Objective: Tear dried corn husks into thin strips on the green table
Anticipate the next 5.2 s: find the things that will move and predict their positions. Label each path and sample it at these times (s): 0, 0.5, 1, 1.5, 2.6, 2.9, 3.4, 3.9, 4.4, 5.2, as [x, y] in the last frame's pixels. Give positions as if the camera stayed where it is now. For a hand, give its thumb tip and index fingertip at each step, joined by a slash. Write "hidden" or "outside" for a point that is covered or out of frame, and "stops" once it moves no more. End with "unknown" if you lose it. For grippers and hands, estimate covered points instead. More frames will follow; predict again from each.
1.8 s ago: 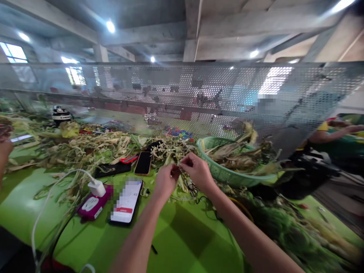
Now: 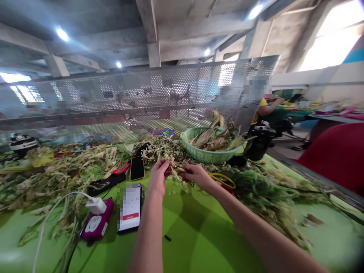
small knotted bundle of husk strips: [175, 170] [175, 167] [177, 170] [176, 169] [179, 171] [179, 171] [182, 171] [178, 169] [183, 169] [180, 171]
left hand: [171, 160]/[168, 161] [169, 160]/[166, 160] [175, 162]/[171, 162] [177, 164]/[173, 164] [179, 162]/[176, 164] [181, 165]/[178, 166] [186, 170]/[182, 167] [178, 165]/[174, 163] [184, 170]/[180, 167] [181, 167]/[177, 164]
right hand: [179, 173]/[183, 178] [188, 164]/[184, 163] [182, 173]/[182, 175] [180, 173]/[178, 170] [182, 175]/[182, 176] [184, 173]/[183, 174] [185, 169]/[186, 172] [181, 171]/[182, 172] [189, 165]/[190, 169] [184, 170]/[184, 176]

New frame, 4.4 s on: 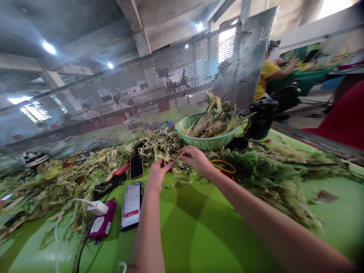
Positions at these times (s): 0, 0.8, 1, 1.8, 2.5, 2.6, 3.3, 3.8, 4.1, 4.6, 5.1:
left hand: [175, 162]/[172, 160] [172, 160]/[169, 158] [172, 160]/[169, 158] [174, 163]/[172, 160] [168, 160]/[165, 158] [169, 161]/[167, 158] [171, 158]/[172, 162] [181, 167]/[177, 170] [180, 166]/[181, 167] [180, 161]/[182, 160] [179, 161]/[180, 161]
right hand: [181, 156]/[183, 160] [175, 163]/[177, 168] [175, 168]/[177, 170] [181, 157]/[183, 160] [176, 161]/[182, 166] [178, 156]/[181, 160] [178, 166]/[178, 168] [179, 162]/[177, 162] [178, 161]/[178, 161] [178, 158]/[180, 155] [178, 158]/[183, 160]

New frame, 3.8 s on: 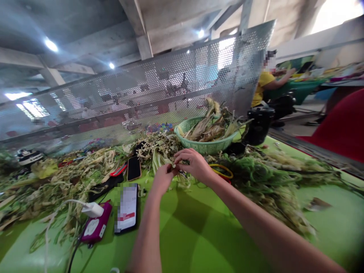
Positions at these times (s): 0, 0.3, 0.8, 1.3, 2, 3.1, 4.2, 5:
small knotted bundle of husk strips: [174, 166] [174, 166] [177, 161] [178, 160] [178, 159] [178, 158] [180, 158] [182, 158]
left hand: [179, 170]/[175, 174] [179, 169]/[179, 170] [179, 164]/[180, 163] [177, 164]/[178, 164] [178, 163]/[176, 162] [175, 161]/[176, 161] [179, 164]/[177, 165] [180, 167]/[180, 168]
right hand: [178, 165]/[175, 165] [177, 165]/[176, 164] [177, 161]/[179, 158] [176, 161]/[182, 163] [179, 158]/[183, 162] [178, 160]/[183, 163] [180, 158]/[183, 160] [180, 156]/[184, 157]

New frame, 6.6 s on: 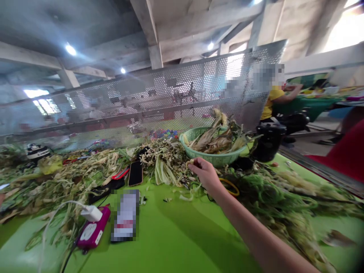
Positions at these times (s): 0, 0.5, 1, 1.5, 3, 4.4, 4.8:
small knotted bundle of husk strips: [191, 163] [188, 164] [189, 164] [178, 174] [174, 223] stops
right hand: [187, 164]/[192, 167] [188, 164]/[191, 166] [187, 165]/[191, 166] [178, 173]/[182, 175] [187, 169]/[189, 171] [185, 176]/[184, 178] [179, 174]/[181, 175]

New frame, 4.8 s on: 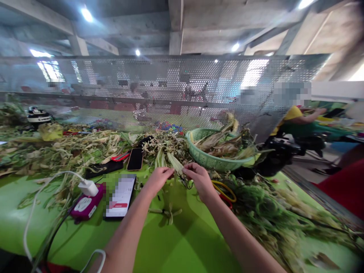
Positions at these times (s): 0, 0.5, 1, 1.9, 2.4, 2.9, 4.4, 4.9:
broad pale green corn husk: [168, 162] [167, 158] [154, 158] [156, 160] [161, 160] stops
narrow pale corn husk piece: hidden hidden hidden [176, 163] [183, 159] [177, 154] [171, 160] [172, 161]
left hand: [177, 170]/[175, 174] [171, 165]/[168, 164] [157, 157]/[152, 157] [158, 159]/[155, 159] [172, 175]/[175, 169] [176, 165]/[180, 172] [180, 171]/[179, 173] [179, 173]/[177, 173]
right hand: [183, 169]/[184, 171] [174, 180]/[175, 178] [176, 187]/[171, 185] [183, 169]/[182, 165] [195, 162]/[196, 156] [183, 173]/[174, 166] [179, 175]/[181, 174] [180, 174]/[178, 171]

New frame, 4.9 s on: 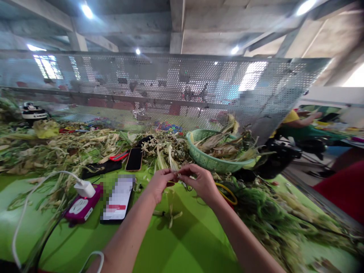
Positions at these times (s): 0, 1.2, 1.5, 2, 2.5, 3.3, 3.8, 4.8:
narrow pale corn husk piece: [173, 162] [183, 168] [169, 170] [145, 154] [174, 160] [171, 160] [174, 160] [175, 163]
thin corn husk strip: hidden hidden [202, 159] [262, 149] hidden hidden hidden hidden
left hand: [180, 174]/[178, 175] [176, 176]/[180, 173] [166, 170]/[169, 166] [150, 160]/[150, 157] [178, 169]/[178, 166] [177, 168]/[175, 170] [179, 168]/[180, 170] [180, 174]/[175, 172]
right hand: [181, 176]/[179, 172] [207, 160]/[209, 160] [240, 152]/[243, 152] [274, 150]/[282, 152] [183, 175]/[181, 163] [180, 179]/[177, 174] [181, 174]/[180, 174] [182, 175]/[180, 173]

